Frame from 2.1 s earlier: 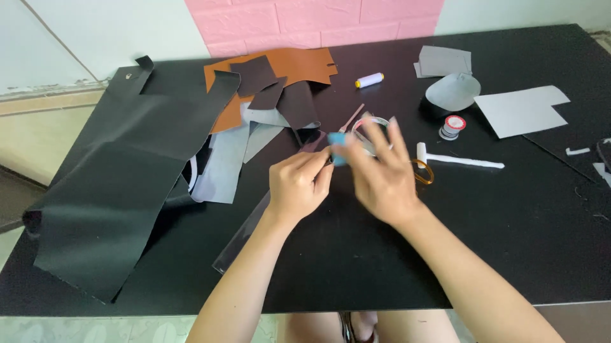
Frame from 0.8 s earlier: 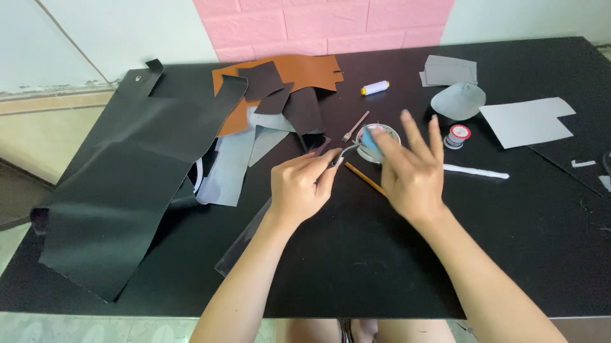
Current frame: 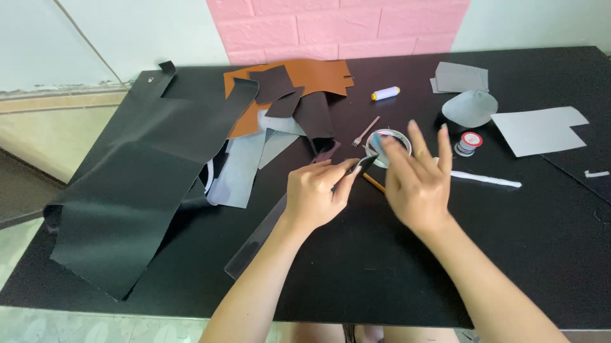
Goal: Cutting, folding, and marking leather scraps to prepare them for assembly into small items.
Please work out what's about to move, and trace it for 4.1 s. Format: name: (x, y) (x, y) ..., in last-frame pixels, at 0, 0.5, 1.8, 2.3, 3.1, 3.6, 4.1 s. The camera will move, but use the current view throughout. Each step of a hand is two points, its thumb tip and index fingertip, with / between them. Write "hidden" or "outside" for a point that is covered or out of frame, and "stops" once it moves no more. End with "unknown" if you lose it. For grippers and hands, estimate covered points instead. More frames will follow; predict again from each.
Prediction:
small blue and white sandpaper piece: (378, 144) (348, 160) (354, 155) (346, 164) (385, 138) (384, 139) (396, 145)
black leather pouch with flap: (362, 165) (341, 176) (347, 170) (360, 173) (379, 177) (381, 184) (378, 176)
left hand: (353, 170)/(356, 165) (352, 172)/(350, 174) (347, 165)/(352, 160) (341, 166)/(348, 167) (369, 182)/(386, 176) (398, 209)/(390, 180) (374, 188)/(381, 164)
right hand: (396, 156)/(381, 139) (367, 170)/(351, 164) (378, 170)/(357, 162) (369, 177)/(344, 170) (387, 147)/(372, 139) (384, 145)/(371, 142) (402, 155)/(395, 151)

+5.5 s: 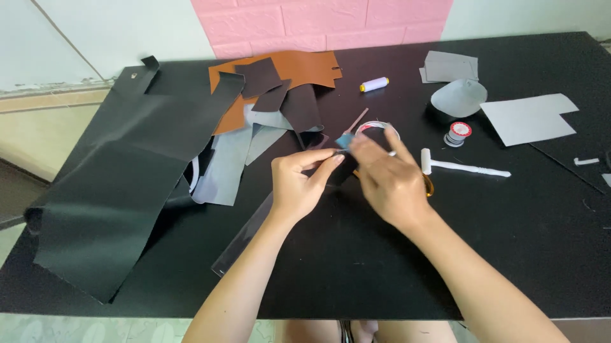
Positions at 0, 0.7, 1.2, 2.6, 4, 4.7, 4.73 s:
small blue and white sandpaper piece: (346, 141) (343, 145) (336, 148) (369, 136) (354, 143) stops
black leather pouch with flap: (341, 167) (326, 163) (317, 170) (359, 180) (343, 172) (338, 160) (338, 160)
left hand: (339, 155)/(341, 150) (335, 152)/(342, 149) (332, 153)/(343, 151) (353, 167)/(362, 162) (351, 165)/(333, 137) (347, 158)/(351, 150) (347, 160)/(351, 152)
right hand: (364, 158)/(351, 145) (363, 156)/(352, 142) (353, 162)/(337, 148) (375, 142)/(369, 130) (364, 156)/(355, 151) (361, 157)/(354, 146) (361, 158)/(354, 145)

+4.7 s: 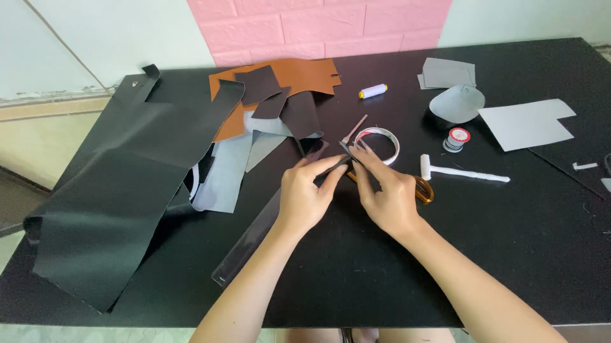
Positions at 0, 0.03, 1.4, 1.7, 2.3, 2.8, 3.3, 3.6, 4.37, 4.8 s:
small blue and white sandpaper piece: (347, 150) (347, 150) (330, 166) (327, 170) hidden hidden (346, 146) (340, 150) (375, 142) (377, 135)
black leather pouch with flap: (336, 167) (336, 167) (313, 172) (311, 175) (318, 173) (306, 160) (332, 164) (324, 167) (361, 181) (345, 214)
left hand: (345, 165)/(349, 157) (345, 167)/(349, 159) (312, 152)/(316, 152) (313, 151)/(317, 150) (317, 152)/(320, 152) (304, 140)/(311, 143) (337, 159)/(343, 154) (336, 160)/(344, 156) (355, 190)/(365, 180) (356, 185)/(353, 193)
right hand: (359, 165)/(351, 153) (358, 165)/(351, 153) (347, 182)/(331, 176) (343, 190)/(327, 186) (351, 178)/(320, 167) (379, 161)/(361, 140) (366, 164)/(349, 146) (356, 167)/(340, 149) (372, 147)/(360, 150) (380, 145)/(379, 143)

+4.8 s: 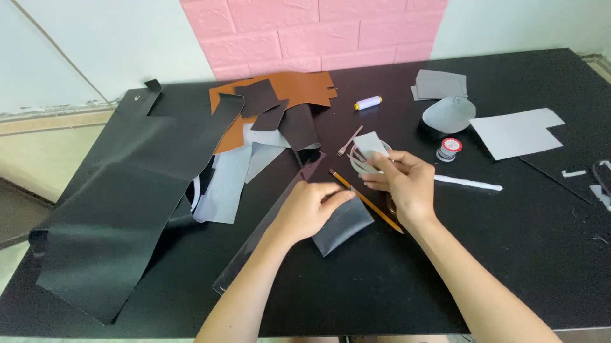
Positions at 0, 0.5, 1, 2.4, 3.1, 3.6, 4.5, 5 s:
small blue and white sandpaper piece: (370, 148) (409, 130) stops
scissors with amber handles: (390, 201) (390, 201) (390, 201) (390, 201) (390, 201) (390, 201) (390, 201) (405, 161)
small black leather rectangle with grey back: (269, 117) (269, 117) (269, 117) (269, 117) (269, 117) (269, 117) (295, 160) (299, 162)
left hand: (352, 195)/(349, 202) (334, 184)/(324, 183) (332, 181)/(315, 193) (326, 228)/(333, 212) (329, 226)/(332, 193) (291, 162)/(283, 161) (311, 160)/(311, 170) (302, 173)/(278, 144)
right hand: (374, 156)/(374, 154) (420, 151)/(415, 129) (419, 143)/(424, 127) (350, 233)/(345, 218) (349, 235)/(345, 216) (388, 189)/(380, 187) (406, 173)/(405, 174) (395, 193)/(399, 182)

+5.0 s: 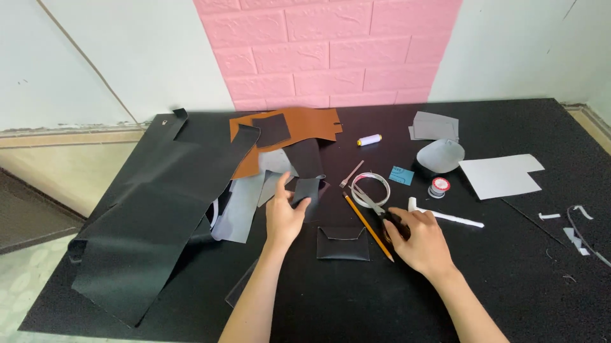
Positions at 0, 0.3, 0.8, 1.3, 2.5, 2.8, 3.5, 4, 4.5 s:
scissors with amber handles: (384, 213) (383, 214) (395, 204) (378, 189) (380, 200) (387, 198) (360, 207) (410, 240) (405, 237)
small black leather rectangle with grey back: (305, 191) (300, 188) (304, 193) (325, 216) (339, 216) (345, 209) (319, 200) (346, 268) (329, 224)
left hand: (307, 201)/(288, 175) (301, 192)/(299, 196) (316, 190)/(309, 183) (339, 200)/(341, 212) (339, 198)/(329, 226) (356, 215)/(350, 225) (321, 198)/(329, 190) (334, 253)/(358, 264) (320, 211)/(339, 213)
right hand: (389, 224)/(392, 215) (398, 237)/(392, 216) (401, 227)/(408, 215) (373, 198)/(364, 191) (356, 219)/(366, 201) (362, 212)/(374, 197) (358, 229)/(369, 198) (428, 257)/(427, 246) (413, 252)/(413, 232)

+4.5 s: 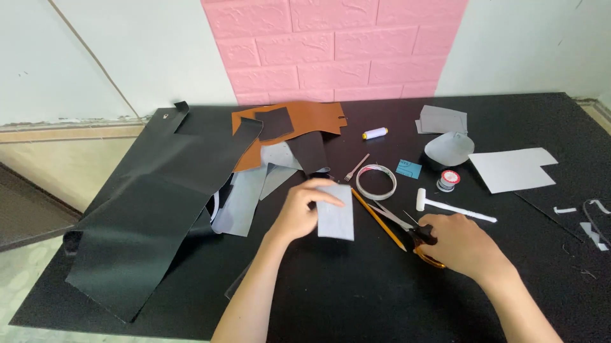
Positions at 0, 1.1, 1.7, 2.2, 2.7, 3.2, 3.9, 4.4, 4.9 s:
scissors with amber handles: (412, 232) (408, 234) (408, 234) (418, 229) (388, 195) (357, 181) (358, 173) stops
small black leather rectangle with grey back: (335, 212) (293, 175) stops
brown leather sheet: (301, 119) (301, 119) (313, 133) (317, 142) (314, 140) (316, 135) (317, 138) stops
left hand: (324, 203)/(344, 205) (330, 166)/(331, 168) (320, 166)/(323, 150) (325, 163)/(322, 193) (329, 154)/(329, 162) (322, 154)/(326, 153) (327, 153)/(326, 152) (330, 154)/(329, 154) (332, 152)/(329, 156)
right hand: (421, 247)/(420, 227) (396, 196)/(391, 185) (423, 225)/(414, 219) (426, 250)/(431, 248) (389, 204)/(383, 201) (358, 183)/(347, 192) (353, 179)/(347, 177) (355, 186)/(355, 173) (354, 179)/(351, 176)

